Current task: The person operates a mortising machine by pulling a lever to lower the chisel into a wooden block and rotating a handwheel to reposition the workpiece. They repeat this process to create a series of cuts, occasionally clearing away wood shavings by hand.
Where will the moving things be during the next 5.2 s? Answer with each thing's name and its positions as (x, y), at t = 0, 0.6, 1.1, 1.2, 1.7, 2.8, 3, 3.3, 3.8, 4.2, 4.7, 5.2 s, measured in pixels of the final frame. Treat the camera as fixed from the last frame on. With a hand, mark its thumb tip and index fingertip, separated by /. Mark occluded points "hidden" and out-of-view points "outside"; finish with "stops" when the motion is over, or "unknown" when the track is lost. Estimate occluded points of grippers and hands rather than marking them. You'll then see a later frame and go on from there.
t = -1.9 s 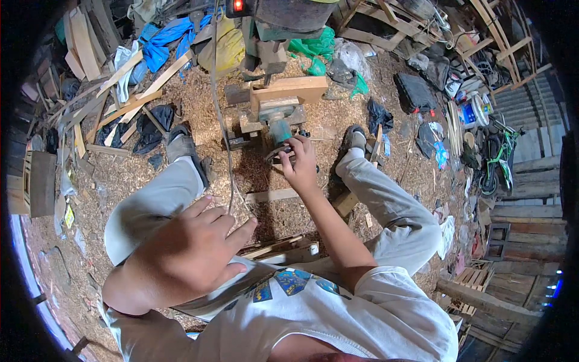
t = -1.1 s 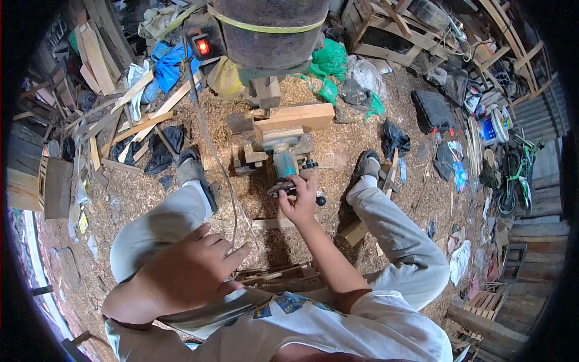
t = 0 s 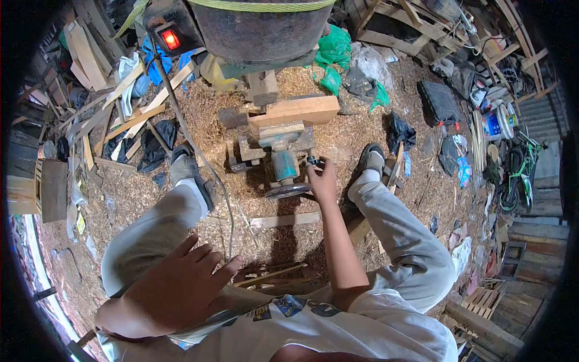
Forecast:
green feed lever with black grip: hidden hidden hidden hidden hidden hidden hidden hidden hidden hidden (510, 115) (396, 184)
left hand: (233, 304)/(236, 263) (228, 305)/(234, 262) (232, 306)/(233, 266) (232, 306)/(233, 266) (231, 306)/(234, 265) (226, 303)/(231, 265) (226, 306)/(233, 267) (235, 308)/(246, 266) (282, 262)/(297, 167) (289, 233)/(290, 33) unknown
right hand: (310, 165)/(322, 159) (312, 158)/(318, 161) (323, 158)/(313, 161) (321, 157)/(312, 161) (313, 156)/(317, 161) (322, 156)/(315, 162) (323, 156)/(314, 162) (349, 135)/(346, 134) unknown

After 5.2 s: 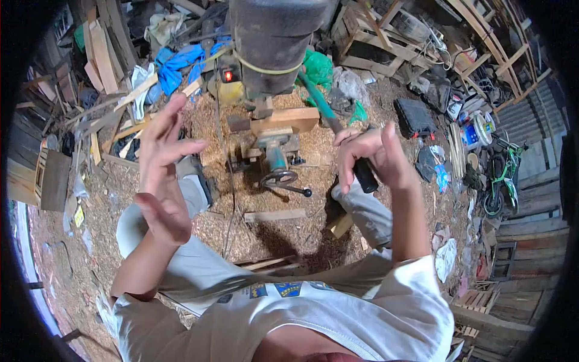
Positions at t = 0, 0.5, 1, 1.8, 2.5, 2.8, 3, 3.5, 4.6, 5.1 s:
green feed lever with black grip: (329, 116) (317, 137) (305, 153) (377, 130) (321, 50) (314, 33) (314, 41) hidden hidden outside
left hand: (129, 211)/(203, 142) (96, 207)/(169, 185) (111, 226)/(179, 204) (161, 250)/(246, 169) (148, 242)/(247, 163) (136, 224)/(245, 155) (123, 211)/(232, 148) (95, 220)/(213, 158) (152, 182)/(220, 148) (252, 133)/(263, 129)
right hand: (398, 121)/(356, 179) (292, 205)/(321, 210) (279, 206)/(292, 202) (397, 53)/(367, 123) (308, 55)/(344, 26) (324, 11)/outside (329, 37)/(320, 21) (299, 175)/(296, 184) (314, 158)/(316, 163) outside

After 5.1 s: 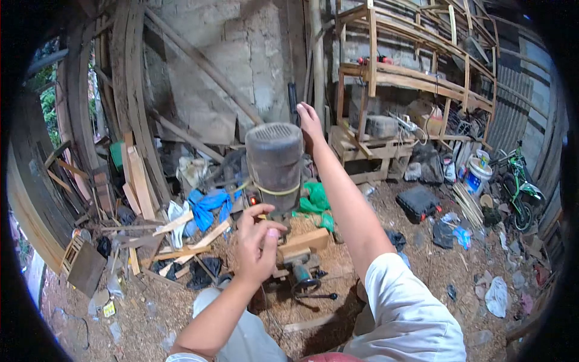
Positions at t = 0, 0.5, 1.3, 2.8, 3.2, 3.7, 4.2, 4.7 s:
green feed lever with black grip: (294, 113) (304, 119) (318, 162) (327, 210) (324, 223) (326, 224) (312, 229) (312, 233)
left hand: (274, 230)/(280, 231) (279, 225)/(288, 228) (281, 221)/(290, 228) (246, 207)/(273, 223) (257, 211)/(278, 231) (263, 217)/(279, 236) (258, 293)/(261, 284) (236, 306)/(239, 294)
right hand: (301, 104)/(299, 103) (304, 77)/(293, 93) (331, 111)/(322, 128) (366, 234)/(349, 244) (358, 257)/(349, 263) (371, 252)/(352, 267) (313, 256)/(320, 269) (313, 281)/(314, 279)

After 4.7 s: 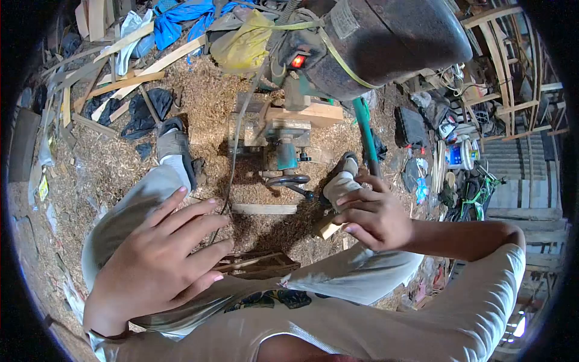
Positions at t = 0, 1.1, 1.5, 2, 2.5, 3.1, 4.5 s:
green feed lever with black grip: (368, 140) (325, 139) (324, 144) (357, 155) (483, 130) (392, 57) hidden
left hand: (221, 280)/(224, 251) (204, 259)/(211, 235) (237, 283)/(247, 253) (275, 291)/(279, 257) (296, 278)/(294, 244) (301, 275)/(299, 240) (301, 278)/(300, 245)
right hand: (346, 229)/(342, 220) (289, 196)/(298, 197) (290, 198)/(299, 199) (319, 234)/(325, 226) (526, 148)/(521, 98) (410, 56)/(392, 29) (293, 179)/(297, 185)

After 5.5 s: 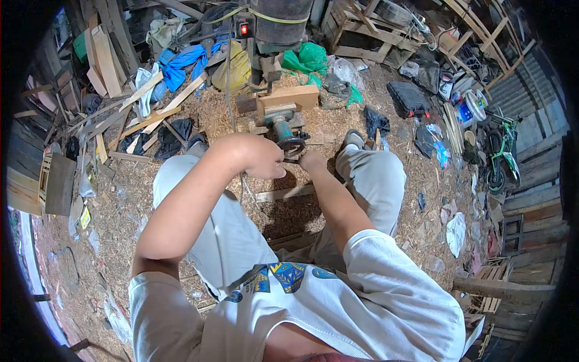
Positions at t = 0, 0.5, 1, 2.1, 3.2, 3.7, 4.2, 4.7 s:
green feed lever with black grip: hidden hidden hidden outside outside (372, 2) (360, 23) (345, 53)
left hand: (282, 174)/(264, 170) (286, 174)/(272, 168) (283, 159)/(283, 143) (294, 57)/(294, 49) (300, 69)/(302, 61) (307, 64)/(307, 59) (308, 45)/(303, 53) (283, 44)/(280, 54)
right hand: (303, 159)/(307, 159) (301, 159)/(304, 159) (314, 148)/(315, 148) outside outside outside (401, 53)/(375, 63) (386, 100)/(364, 103)

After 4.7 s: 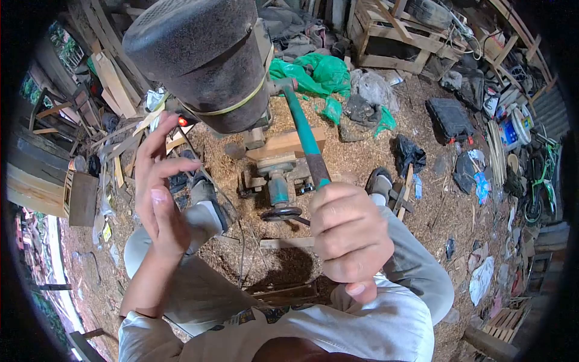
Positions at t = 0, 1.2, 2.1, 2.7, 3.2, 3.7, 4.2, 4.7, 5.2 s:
green feed lever with black grip: (309, 145) (258, 182) (268, 163) (298, 169) (301, 168) (300, 171) (283, 191) (255, 98) (281, 54)
left hand: (155, 190)/(193, 164) (209, 283)/(214, 272) (164, 268)/(177, 251) (161, 268)/(169, 252) (169, 265)/(174, 250) (193, 252)/(196, 236) (202, 253)/(202, 230) unknown
right hand: (354, 291)/(326, 262) (354, 222)/(300, 265) (258, 248)/(273, 251) (283, 248)/(289, 246) (282, 231)/(278, 220) (278, 235)/(290, 234) (267, 266)/(287, 259) (420, 33)/outside (268, 62)/(291, 25)

